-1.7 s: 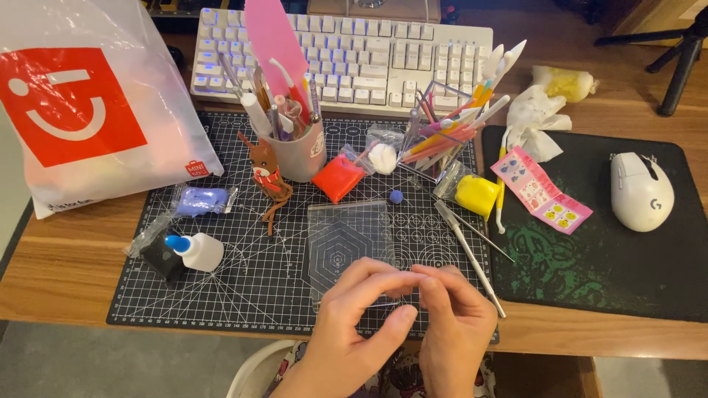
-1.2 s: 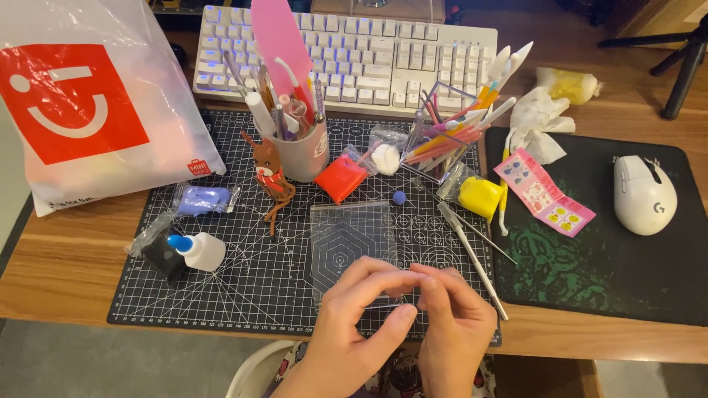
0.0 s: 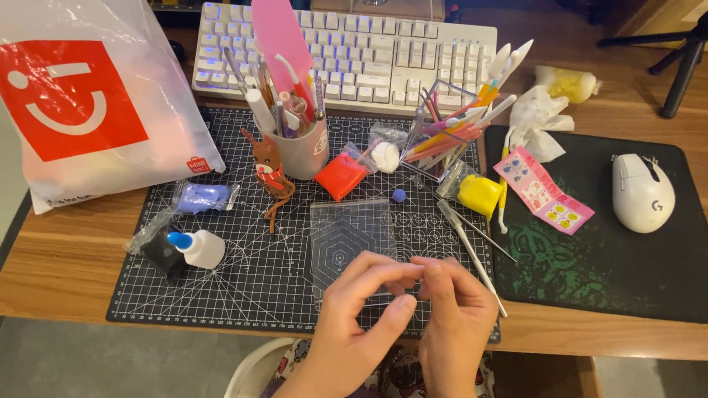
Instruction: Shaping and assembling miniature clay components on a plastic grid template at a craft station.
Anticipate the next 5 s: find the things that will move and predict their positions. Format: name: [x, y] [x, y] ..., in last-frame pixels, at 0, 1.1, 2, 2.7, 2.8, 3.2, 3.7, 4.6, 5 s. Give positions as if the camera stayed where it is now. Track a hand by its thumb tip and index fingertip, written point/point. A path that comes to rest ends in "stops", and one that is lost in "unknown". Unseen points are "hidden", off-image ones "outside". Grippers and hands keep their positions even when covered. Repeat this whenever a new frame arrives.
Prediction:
tiny dark clay piece: hidden hidden hidden [403, 285] [400, 290] [401, 305] [400, 313] [398, 294] [363, 251]
left hand: [410, 295]/[425, 270] [405, 293]/[417, 264] [401, 281]/[415, 269] [396, 293]/[404, 288] [397, 298]/[404, 295] [396, 309]/[399, 307] [395, 312]/[398, 312] [379, 294]/[396, 292] [362, 264]/[370, 258]
right hand: [430, 262]/[415, 265] [427, 260]/[415, 255] [419, 263]/[404, 264] [428, 296]/[414, 280] [418, 299]/[408, 283] [407, 311]/[405, 305] [403, 309]/[408, 315] [412, 296]/[405, 295] [448, 267]/[441, 264]

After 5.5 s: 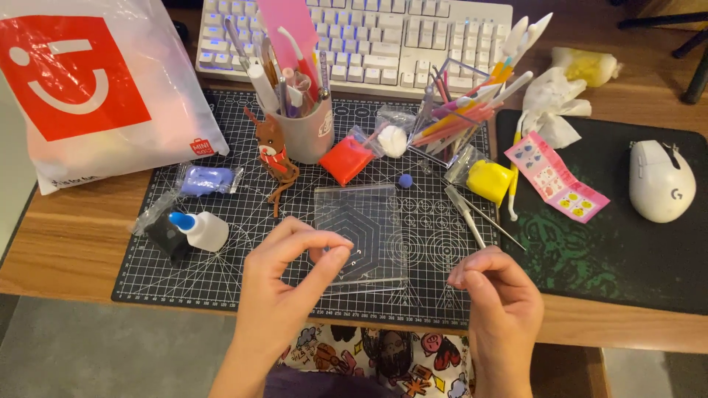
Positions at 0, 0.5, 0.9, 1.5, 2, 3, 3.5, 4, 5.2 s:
tiny dark clay piece: [351, 247] [328, 306] [325, 330] [340, 274] [340, 281] [389, 202] [383, 208] [370, 253] [369, 226]
left hand: [345, 251]/[351, 251] [324, 308]/[320, 312] [323, 323]/[319, 332] [336, 272]/[335, 271] [337, 281]/[336, 279] [379, 204]/[385, 198] [377, 211]/[380, 206] [368, 260]/[370, 255] [367, 225]/[369, 229]
right hand: [468, 271]/[468, 271] [454, 321]/[455, 313] [397, 327]/[402, 301] [402, 309]/[407, 290] [403, 294]/[414, 291] [398, 203]/[398, 193] [390, 212]/[390, 199] [373, 261]/[371, 243] [376, 238]/[382, 221]

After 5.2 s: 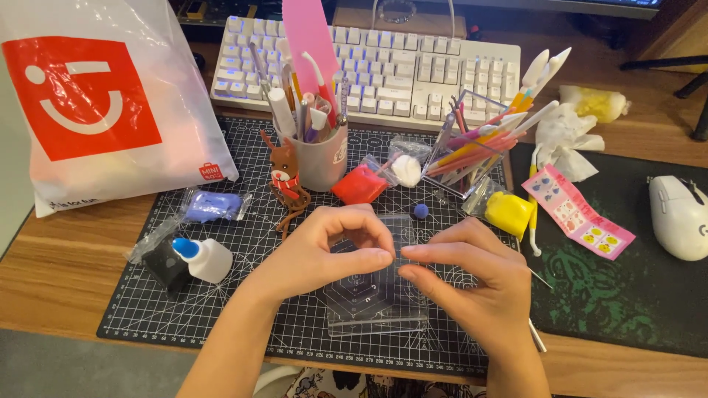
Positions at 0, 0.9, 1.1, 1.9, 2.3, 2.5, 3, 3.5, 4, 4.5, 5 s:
tiny dark clay piece: [394, 256] hidden hidden [455, 197] [455, 203] [456, 203] [457, 205] [453, 200] [449, 196] [445, 191] hidden
left hand: [392, 256]/[393, 260] [448, 193]/[455, 181] [449, 167]/[458, 163] [448, 201]/[445, 192] [450, 207]/[449, 197] [443, 203]/[452, 197] [454, 207]/[451, 201] [446, 198]/[455, 197] [414, 182]/[412, 196] [431, 190]/[432, 199] [436, 190]/[440, 209]
right hand: [399, 270]/[408, 251] [449, 196]/[453, 171] [463, 183]/[468, 151] [464, 209]/[465, 186] [469, 213]/[458, 204] [467, 211]/[461, 203] [467, 209]/[456, 206] [473, 211]/[459, 208] [482, 213]/[456, 208] stops

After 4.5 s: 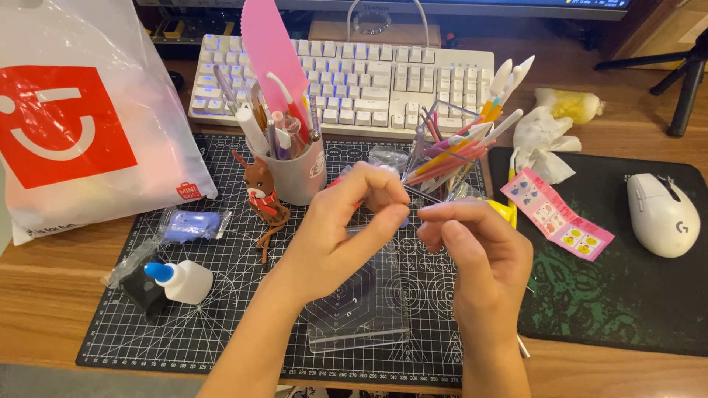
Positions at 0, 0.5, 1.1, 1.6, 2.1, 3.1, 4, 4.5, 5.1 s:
tiny dark clay piece: [409, 206] hidden hidden [410, 207] [410, 208] [416, 209] [429, 217] [429, 217] hidden
left hand: [395, 206]/[399, 214] [397, 207]/[406, 224] [385, 200]/[377, 226] [399, 207]/[401, 212] [397, 205]/[403, 213] [407, 215]/[409, 218] [421, 223]/[419, 215] [418, 229]/[423, 217] [422, 233]/[432, 209]
right hand: [449, 226]/[423, 218] [453, 226]/[426, 219] [448, 228]/[423, 220] [446, 227]/[423, 220] [443, 225]/[426, 214] [426, 221]/[425, 207] [439, 226]/[441, 211] [432, 224]/[438, 213] [444, 216]/[445, 208]

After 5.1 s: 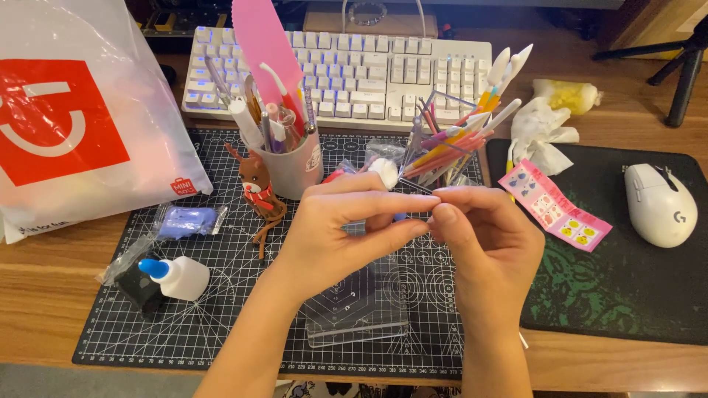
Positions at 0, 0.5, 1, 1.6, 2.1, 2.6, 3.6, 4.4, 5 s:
left hand: [420, 224]/[430, 200] [425, 232]/[435, 206] [426, 233]/[431, 212] [423, 234]/[428, 207] [418, 229]/[424, 206] [419, 231]/[431, 211] [409, 228]/[421, 212] stops
right hand: [442, 207]/[443, 199] [437, 205]/[448, 201] [435, 206]/[447, 207] [432, 207]/[443, 204] [434, 209]/[439, 201] [423, 210]/[441, 210] [422, 212]/[434, 208] [419, 213]/[432, 211] [423, 216]/[428, 208]

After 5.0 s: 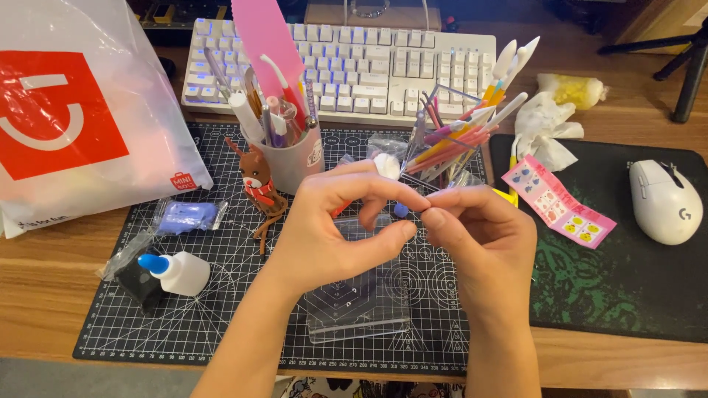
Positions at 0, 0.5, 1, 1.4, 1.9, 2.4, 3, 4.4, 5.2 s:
tiny dark clay piece: [428, 206] [428, 213] [425, 220] [422, 204] hidden hidden hidden hidden hidden
left hand: [411, 222]/[420, 209] [422, 220]/[424, 214] [411, 221]/[418, 221] [415, 217]/[420, 211] [407, 209]/[424, 191] [410, 199]/[425, 187] [411, 180]/[426, 187] [416, 184]/[431, 186] [411, 177]/[416, 184]
right hand: [427, 212]/[432, 204] [432, 218]/[435, 210] [439, 216]/[431, 213] [423, 214]/[431, 211] [428, 198]/[430, 190] [423, 190]/[428, 189] [424, 185]/[416, 178] [429, 181]/[425, 177] [434, 182]/[420, 190]

